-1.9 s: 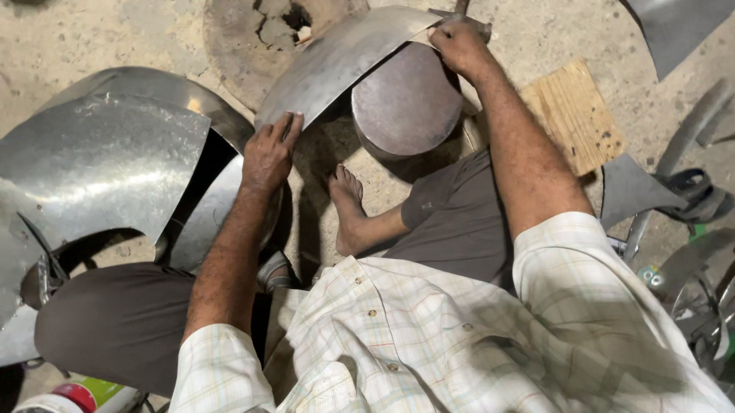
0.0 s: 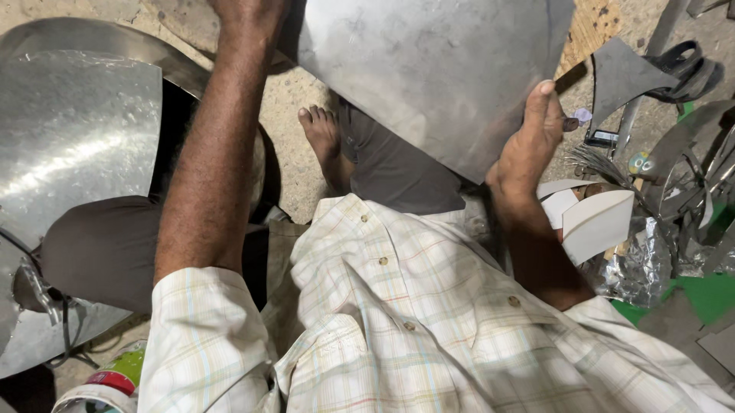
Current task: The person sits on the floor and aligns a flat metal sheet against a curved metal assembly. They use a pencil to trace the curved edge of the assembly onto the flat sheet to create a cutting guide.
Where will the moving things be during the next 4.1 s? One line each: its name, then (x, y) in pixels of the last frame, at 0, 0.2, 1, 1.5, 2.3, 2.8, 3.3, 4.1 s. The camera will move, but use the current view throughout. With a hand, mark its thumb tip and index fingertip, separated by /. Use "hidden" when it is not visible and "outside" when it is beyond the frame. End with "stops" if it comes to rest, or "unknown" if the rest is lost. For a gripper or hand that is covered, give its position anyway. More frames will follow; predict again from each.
curved metal sheet panel: (434, 69) (408, 72) (381, 68) (379, 61) (324, 89) (365, 105) (354, 90) (265, 111)
right hand: (547, 93)/(523, 77) (528, 89)/(517, 69) (520, 89)/(508, 73) (501, 76)/(477, 73) (455, 34)/(461, 17) (473, 68)/(479, 75) (453, 51)/(460, 59) (349, 27)/(321, 36)

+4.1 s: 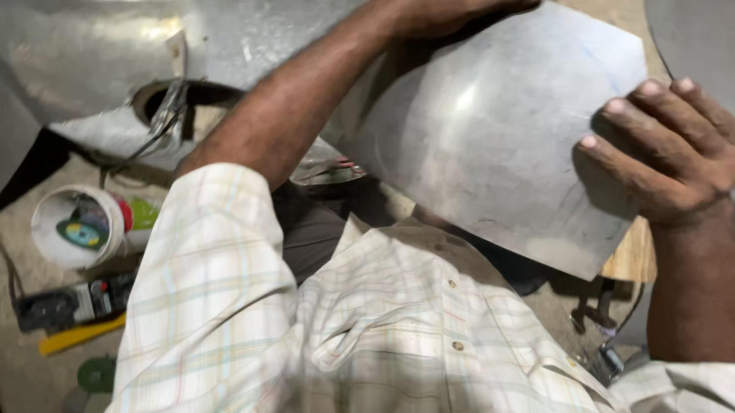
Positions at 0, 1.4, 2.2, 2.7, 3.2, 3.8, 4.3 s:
curved metal sheet panel: (505, 138) (356, 148) (344, 143) (346, 155) (342, 158) (345, 149) (348, 155)
left hand: (506, 22)/(476, 37) (286, 215)/(281, 182) (252, 145)/(249, 151) (256, 143)/(255, 144) (257, 150)/(252, 157) (252, 154)/(245, 160) (257, 152)/(251, 156)
right hand: (598, 139)/(597, 130) (406, 132)/(419, 145) (386, 110)/(399, 112) (407, 125)/(431, 140) (390, 112)/(396, 111) (379, 101)/(385, 103) (400, 130)/(403, 139)

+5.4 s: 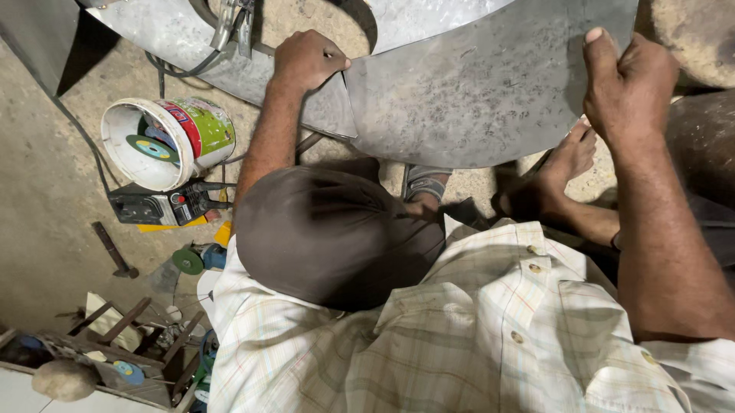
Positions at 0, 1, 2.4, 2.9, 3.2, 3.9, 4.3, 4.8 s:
curved metal sheet panel: (477, 89) (468, 89) (467, 95) (473, 94) (464, 96) (450, 99) (443, 87) (442, 82)
left hand: (348, 65)/(340, 62) (361, 63)/(345, 61) (349, 55)/(337, 71) (355, 52)/(345, 67) (354, 55)/(344, 68) (339, 59)/(328, 71) (366, 100)/(354, 71) (483, 191)/(482, 179)
right hand: (599, 40)/(592, 67) (585, 48)/(601, 52) (602, 34)/(600, 38) (610, 46)/(611, 49) (599, 46)/(601, 53) (577, 47)/(588, 40) (547, 33)/(577, 22) (540, 40)/(594, 13)

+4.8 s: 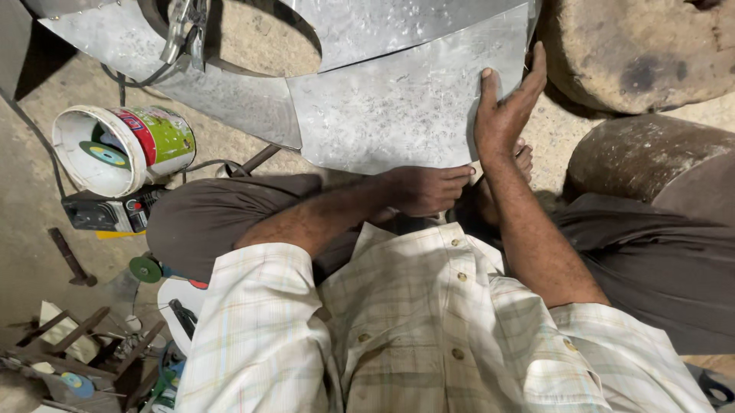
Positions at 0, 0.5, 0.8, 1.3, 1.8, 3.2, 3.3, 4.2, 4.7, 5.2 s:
curved metal sheet panel: (402, 106) (408, 108) (415, 104) (410, 103) (422, 91) (424, 101) (424, 104) (401, 104) (399, 100) (414, 96)
left hand: (441, 211)/(442, 199) (435, 208)/(425, 193) (438, 207)/(427, 196) (440, 203)/(428, 196) (474, 177)/(488, 164) (461, 167)/(490, 147) (464, 169)/(489, 147) (454, 169)/(473, 143) (452, 161)/(472, 138) (465, 165)/(471, 129)
right hand: (490, 71)/(537, 50) (503, 78)/(538, 55) (507, 71)/(547, 47) (510, 66)/(545, 42) (523, 53)/(565, 26) (525, 75)/(558, 54) (523, 77)/(556, 56) (508, 76)/(537, 55) (505, 74)/(533, 52) (516, 67)/(547, 45)

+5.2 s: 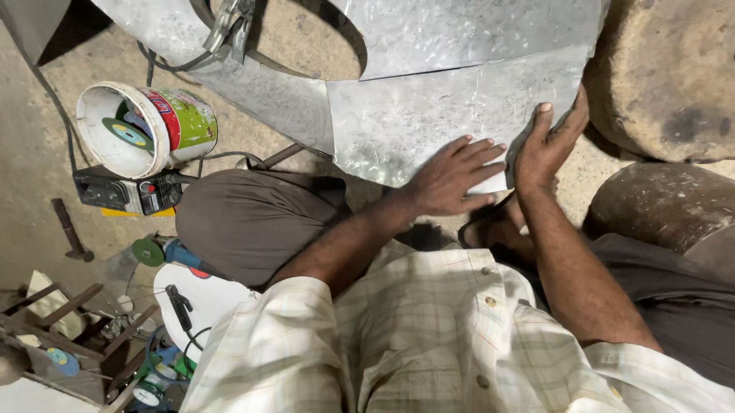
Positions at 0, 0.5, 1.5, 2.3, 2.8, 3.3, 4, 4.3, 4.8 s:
curved metal sheet panel: (442, 117) (449, 129) (443, 133) (432, 141) (426, 138) (427, 136) (433, 135) (445, 128) (433, 116)
left hand: (485, 192)/(495, 157) (375, 70)/(345, 88) (371, 75)/(338, 97) (364, 83)/(338, 94) (358, 85)/(334, 96) (361, 81)/(334, 93) (361, 81)/(329, 88) (422, 112)/(403, 69) (479, 198)/(490, 143)
right hand: (549, 103)/(582, 85) (551, 107)/(585, 89) (550, 115)/(583, 96) (539, 119)/(570, 102) (532, 120)/(561, 104) (535, 116)/(564, 99) (537, 120)/(572, 100) (535, 110)/(569, 90) (538, 98)/(570, 78)

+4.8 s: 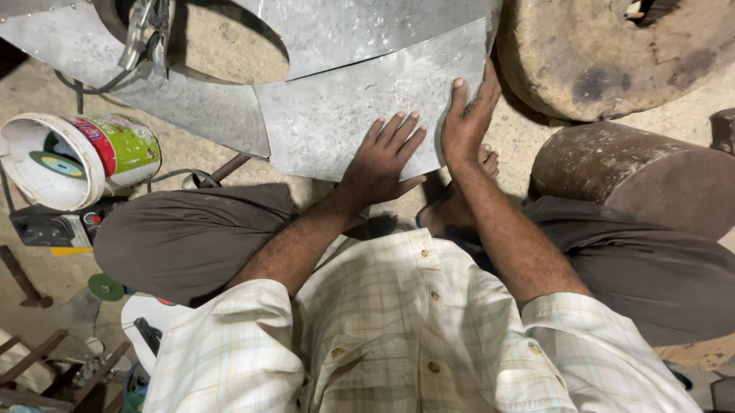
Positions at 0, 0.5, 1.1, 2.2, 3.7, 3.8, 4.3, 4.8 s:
left hand: (423, 183)/(424, 128) (423, 171)/(424, 120) (426, 169)/(425, 116) (447, 151)/(473, 112) (444, 154)/(469, 124) (443, 153)/(470, 123) (440, 155)/(467, 127) (435, 152)/(466, 123)
right hand: (461, 79)/(488, 58) (460, 70)/(489, 48) (464, 68)/(492, 45) outside (492, 20)/outside (492, 24)/outside (485, 30)/outside (486, 37)/(503, 8)

